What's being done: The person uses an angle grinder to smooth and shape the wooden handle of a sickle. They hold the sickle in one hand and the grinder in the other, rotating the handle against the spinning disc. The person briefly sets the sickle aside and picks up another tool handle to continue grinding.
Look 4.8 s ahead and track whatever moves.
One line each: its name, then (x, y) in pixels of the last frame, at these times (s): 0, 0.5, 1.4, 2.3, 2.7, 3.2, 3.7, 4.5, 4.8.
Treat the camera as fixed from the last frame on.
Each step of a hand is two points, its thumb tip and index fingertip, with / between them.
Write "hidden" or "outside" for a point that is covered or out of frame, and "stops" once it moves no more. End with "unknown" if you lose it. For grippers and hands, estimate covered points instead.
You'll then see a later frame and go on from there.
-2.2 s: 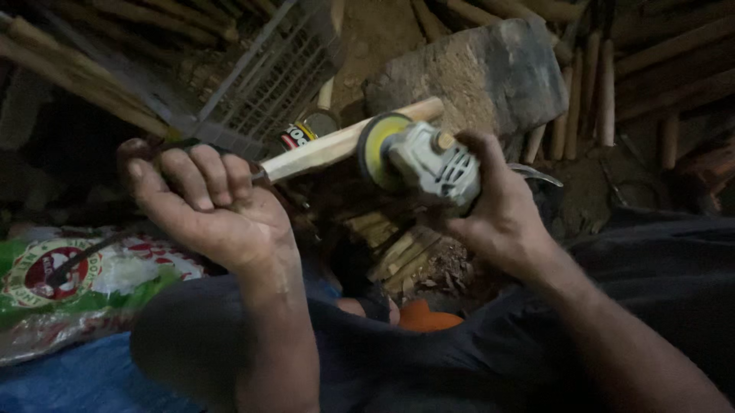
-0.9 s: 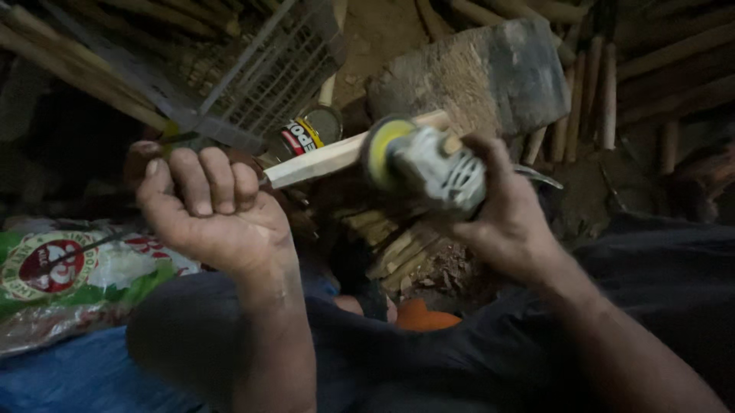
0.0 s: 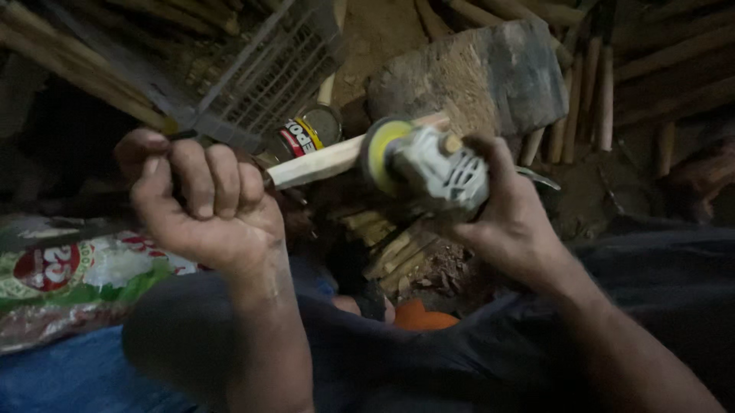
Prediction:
sickle with pale wooden handle: (283, 176) (281, 180) (281, 179) (279, 181) (293, 144) (322, 111) (379, 66) (299, 123) (278, 144)
grey angle grinder with yellow disc: (432, 168) (425, 178) (461, 152) (483, 142) (507, 137) (515, 123) (512, 111) (488, 128) (464, 135)
left hand: (153, 168)/(169, 158) (158, 171)/(171, 155) (158, 169)/(165, 145) (129, 172)/(161, 156) (75, 135)/(158, 121) (95, 101)/(202, 113) (107, 32)/(239, 44) outside/(125, 165) outside/(101, 178)
right hand: (432, 228)/(465, 144) (426, 236)/(446, 155) (452, 202)/(479, 136) (462, 189)/(504, 116) (478, 198)/(544, 116) (486, 187)/(542, 100) (487, 175)/(546, 82) (477, 188)/(516, 119) (453, 193)/(491, 117)

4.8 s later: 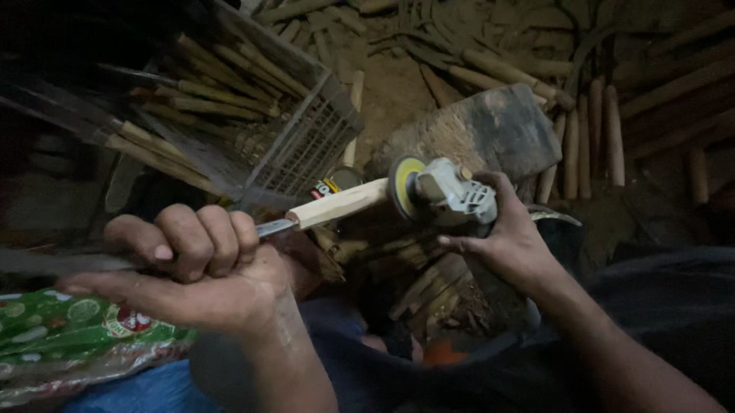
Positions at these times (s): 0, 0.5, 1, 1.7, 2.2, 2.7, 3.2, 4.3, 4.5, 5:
sickle with pale wooden handle: (287, 224) (283, 236) (295, 250) (293, 249) (288, 250) (295, 255) (301, 263) stops
grey angle grinder with yellow disc: (448, 194) (413, 218) (399, 244) (417, 222) (415, 218) (409, 230) (417, 247) (416, 241) (425, 223) (422, 223)
left hand: (68, 297)/(176, 260) (80, 318)/(187, 278) (108, 339)/(205, 289) (100, 340)/(200, 294) (100, 334)/(196, 294) (108, 345)/(203, 297) (122, 356)/(208, 294) (124, 363)/(215, 306) (119, 364)/(208, 303) (112, 357)/(206, 309)
right hand: (441, 244)/(473, 176) (412, 275)/(430, 192) (411, 310)/(420, 208) (417, 283)/(428, 192) (417, 280)/(432, 198) (413, 290)/(423, 200) (427, 319)/(438, 212) (424, 308)/(434, 204) (433, 290)/(442, 197) (434, 284)/(439, 202)

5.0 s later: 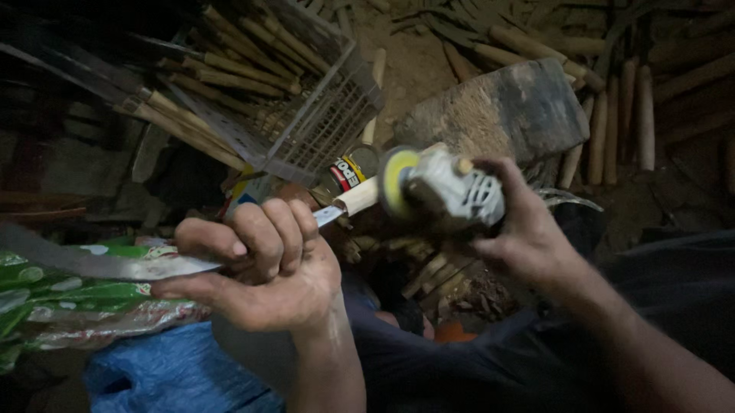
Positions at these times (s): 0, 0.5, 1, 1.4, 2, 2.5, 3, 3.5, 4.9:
sickle with pale wooden handle: (327, 215) (330, 217) (336, 221) (332, 222) (327, 221) (318, 218) (313, 213) (318, 212) (333, 208)
grey angle grinder with yellow disc: (446, 189) (446, 195) (440, 207) (430, 215) (430, 204) (433, 195) (426, 197) (422, 202) (476, 174)
left hand: (152, 289)/(239, 250) (153, 291)/(247, 260) (168, 294)/(256, 266) (157, 294)/(252, 263) (161, 291)/(244, 263) (155, 284)/(238, 256) (151, 280)/(230, 243) (150, 278)/(242, 244) (170, 268)/(246, 228)
right hand: (455, 250)/(463, 169) (448, 258)/(463, 173) (451, 268)/(457, 175) (442, 280)/(449, 184) (446, 267)/(449, 180) (447, 254)/(454, 171) (435, 254)/(450, 175) (433, 263)/(445, 174) (463, 223)/(497, 152)

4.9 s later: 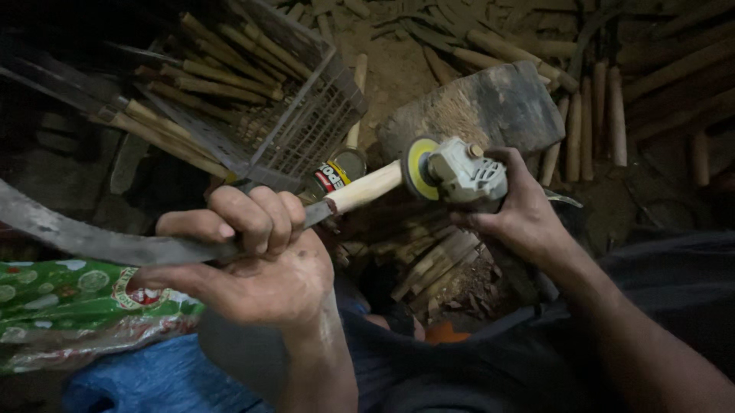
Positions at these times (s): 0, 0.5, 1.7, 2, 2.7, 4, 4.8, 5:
sickle with pale wooden handle: (317, 212) (309, 212) (328, 217) (326, 216) (326, 216) (317, 214) (297, 216) (302, 217)
grey angle grinder with yellow disc: (458, 174) (443, 180) (430, 208) (439, 196) (427, 206) (436, 178) (422, 186) (427, 183)
left hand: (150, 279)/(228, 235) (138, 284)/(227, 239) (161, 295)/(254, 249) (161, 293)/(253, 252) (160, 297)/(257, 256) (158, 281)/(242, 248) (144, 283)/(221, 245) (147, 280)/(227, 245)
right hand: (447, 223)/(477, 152) (435, 237)/(459, 159) (441, 273)/(452, 178) (442, 255)/(460, 169) (439, 271)/(448, 180) (437, 238)/(456, 164) (428, 246)/(443, 169) (428, 242)/(435, 159)

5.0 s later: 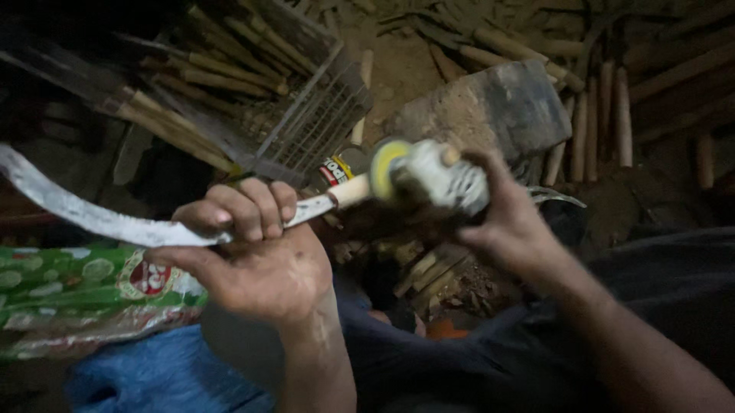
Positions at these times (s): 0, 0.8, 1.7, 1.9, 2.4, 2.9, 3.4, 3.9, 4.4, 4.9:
sickle with pale wooden handle: (311, 208) (332, 207) (328, 210) (334, 207) (334, 208) (328, 210) (321, 213) (307, 212) (304, 212) (294, 210)
grey angle grinder with yellow disc: (434, 178) (426, 205) (435, 191) (433, 186) (429, 193) (426, 187) (421, 189) (414, 193) (418, 195) (421, 190)
left hand: (157, 266)/(236, 234) (195, 292)/(257, 240) (187, 301)/(252, 247) (191, 307)/(262, 254) (199, 301)/(263, 258) (178, 292)/(248, 250) (167, 295)/(245, 249) (150, 283)/(234, 235) (141, 278)/(231, 237) (135, 281)/(223, 237)
right hand: (434, 237)/(443, 154) (437, 269)/(446, 171) (444, 253)/(456, 166) (435, 251)/(449, 164) (433, 257)/(442, 168) (435, 250)/(450, 171) (431, 250)/(438, 166) (424, 252)/(432, 170) (428, 255)/(441, 181) (427, 252)/(442, 167)

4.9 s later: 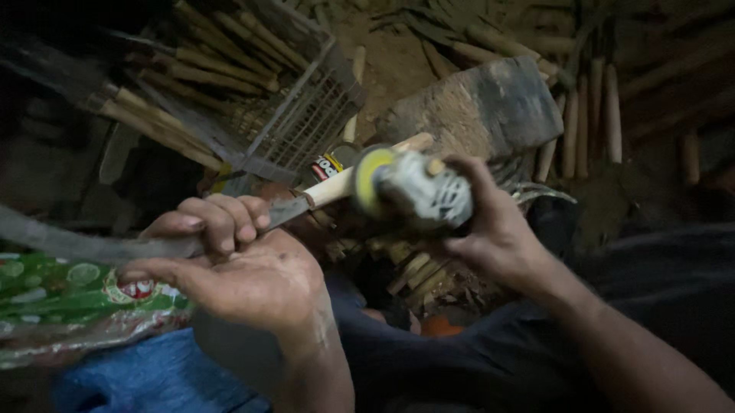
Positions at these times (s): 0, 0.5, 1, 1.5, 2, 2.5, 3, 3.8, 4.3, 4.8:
sickle with pale wooden handle: (287, 211) (288, 201) (320, 215) (331, 214) (331, 216) (326, 213) (321, 215) (317, 215) (316, 214) (328, 220)
grey angle grinder with yellow disc: (416, 189) (453, 166) (420, 203) (432, 201) (429, 206) (429, 193) (430, 191) (458, 168) (444, 178) (431, 201)
left hand: (122, 288)/(214, 241) (122, 268)/(211, 225) (190, 313)/(235, 246) (220, 334)/(261, 261) (223, 367)/(271, 268) (193, 356)/(248, 265) (196, 350)/(244, 267) (195, 340)/(240, 262) (176, 315)/(237, 255) (219, 350)/(266, 266)
right hand: (422, 252)/(436, 165) (441, 218)/(475, 147) (429, 269)/(436, 168) (437, 264)/(448, 166) (441, 270)/(447, 174) (435, 257)/(442, 169) (440, 254)/(453, 170) (451, 222)/(483, 145) (449, 234)/(466, 153) (439, 263)/(446, 166)

